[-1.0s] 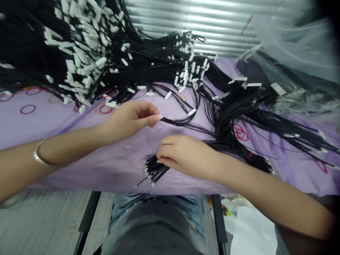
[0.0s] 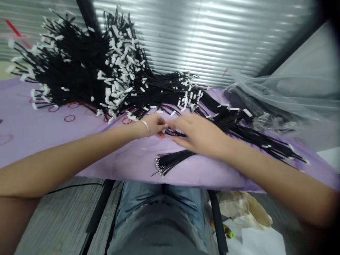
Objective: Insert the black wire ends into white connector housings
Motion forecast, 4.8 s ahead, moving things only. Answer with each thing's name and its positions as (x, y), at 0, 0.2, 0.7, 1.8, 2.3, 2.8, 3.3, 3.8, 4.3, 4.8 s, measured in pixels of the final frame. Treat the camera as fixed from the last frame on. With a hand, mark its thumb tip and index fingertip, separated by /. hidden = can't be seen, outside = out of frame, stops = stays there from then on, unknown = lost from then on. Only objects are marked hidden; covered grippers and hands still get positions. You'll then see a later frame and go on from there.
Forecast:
black wire harness with white connector: (170, 131) (169, 133) (169, 135) (167, 135) (165, 142) (163, 144) (163, 144) (163, 145) (164, 142) (164, 143)
bundle of black wires with metal tips: (175, 159) (166, 162) (167, 163) (170, 160) stops
left hand: (171, 129)/(169, 131) (166, 131)/(165, 134) (166, 138)/(166, 137) (168, 134)/(167, 137) (168, 140)/(166, 145) (166, 142)/(166, 146) (166, 143)/(167, 146) (167, 144)/(166, 147) (166, 140)/(163, 145) (166, 140)/(166, 145)
right hand: (169, 140)/(166, 128) (168, 158)/(171, 160) (166, 158)/(168, 159) (169, 145)/(168, 148) (170, 145)/(170, 148) (171, 145)/(171, 148) (168, 144)/(169, 149) (167, 145)/(165, 151) (173, 136)/(172, 138) (171, 141)/(172, 148)

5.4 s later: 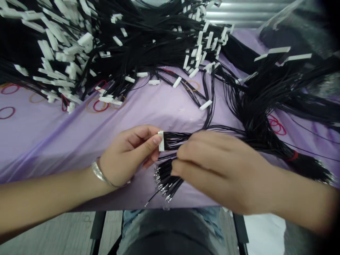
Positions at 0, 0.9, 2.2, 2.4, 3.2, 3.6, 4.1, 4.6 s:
left hand: (168, 137)/(168, 143) (168, 136)/(164, 143) (168, 139)/(166, 147) (168, 138)/(168, 145) (167, 140)/(167, 149) (168, 141)/(169, 149) (167, 142)/(168, 150) (167, 145)/(168, 151)
right hand: (175, 166)/(179, 169) (176, 161)/(174, 164) (186, 147)/(185, 152) (185, 146)/(186, 152) (183, 144)/(183, 150) (183, 146)/(183, 152) (183, 147)/(184, 153) (179, 145)/(180, 152)

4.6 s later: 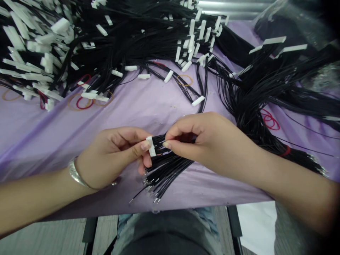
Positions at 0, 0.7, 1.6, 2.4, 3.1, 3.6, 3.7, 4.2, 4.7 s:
black wire harness with white connector: (157, 145) (153, 135) (153, 134) (153, 135) (152, 136) (151, 137) (151, 137) (153, 137) (154, 139)
left hand: (154, 145)/(155, 151) (154, 133)/(151, 140) (150, 130)/(147, 139) (150, 132)/(149, 137) (151, 132)/(148, 140) (151, 131)/(151, 140) (151, 132)/(152, 140) (153, 134)/(153, 142) (154, 136)/(153, 143)
right hand: (168, 144)/(169, 152) (165, 141)/(167, 141) (158, 165)/(161, 167) (167, 162)/(167, 170) (168, 157)/(170, 162) (165, 145)/(167, 151) (167, 146)/(171, 152) (170, 143)/(175, 148) (169, 144)/(173, 151)

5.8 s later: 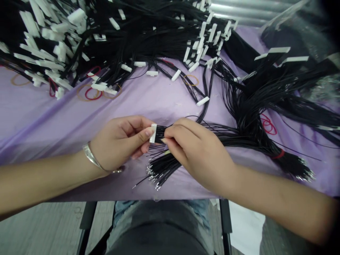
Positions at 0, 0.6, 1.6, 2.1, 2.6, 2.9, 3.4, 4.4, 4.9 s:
black wire harness with white connector: (159, 132) (174, 134) (226, 141) outside hidden hidden hidden hidden hidden
black wire harness with white connector: hidden hidden hidden hidden hidden hidden (99, 68) (138, 106) (162, 128)
left hand: (163, 130)/(158, 138) (166, 142)/(163, 138) (159, 182)/(183, 159) (161, 182)/(179, 157) (159, 191)/(176, 158) (159, 185)/(177, 162) (154, 144)/(159, 151) (156, 144)/(163, 139) (155, 126)/(156, 118)
right hand: (168, 138)/(166, 142) (231, 102)/(209, 96) (297, 117)/(295, 107) outside unknown

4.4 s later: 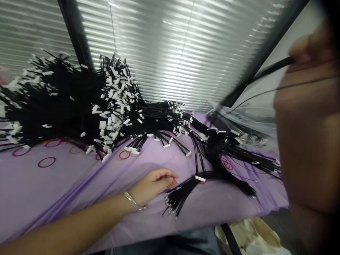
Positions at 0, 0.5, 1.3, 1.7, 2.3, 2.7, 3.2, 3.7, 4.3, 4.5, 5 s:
bundle of black wires with metal tips: (205, 177) (205, 177) (205, 177) (205, 177) (182, 199) (184, 193) (191, 205) (198, 225) (179, 175) (181, 186) (179, 183)
black wire harness with white connector: (160, 160) (175, 172) (176, 168) (178, 159) (173, 161) (170, 157) (171, 160) (171, 160) (167, 155) stops
left hand: (179, 178)/(178, 178) (175, 170)/(171, 167) (170, 162)/(166, 169) (167, 160)/(166, 169) (171, 166)/(172, 164) (167, 160)/(169, 159) (169, 164)/(171, 162) (169, 164)/(171, 163) (162, 158)/(166, 157) stops

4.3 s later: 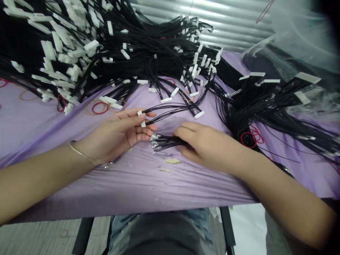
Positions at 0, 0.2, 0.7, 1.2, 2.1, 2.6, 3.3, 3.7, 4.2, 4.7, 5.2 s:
bundle of black wires with metal tips: (175, 142) (176, 154) (172, 153) (169, 158) (168, 161) stops
black wire harness with white connector: (158, 113) (157, 114) (158, 115) (165, 122) (166, 125) (166, 126) (166, 128) (167, 128) (167, 143) (166, 140) (165, 140)
left hand: (148, 118)/(154, 116) (147, 116)/(154, 116) (147, 118)/(154, 116) (158, 128)/(156, 130) (158, 133)/(161, 133) (158, 134)/(161, 135) (159, 134)/(158, 144) (160, 135)/(160, 142) (166, 150)/(168, 151) (164, 146)/(165, 146) (162, 147)/(164, 146)
right hand: (181, 146)/(177, 142) (183, 155)/(179, 155) (174, 147)/(171, 141) (173, 157)/(171, 156) (173, 155)/(173, 157) (172, 156)/(172, 159) (175, 158)/(173, 161) (175, 153)/(178, 157) (178, 146)/(182, 150) (176, 146)/(179, 150) (178, 145)/(179, 150)

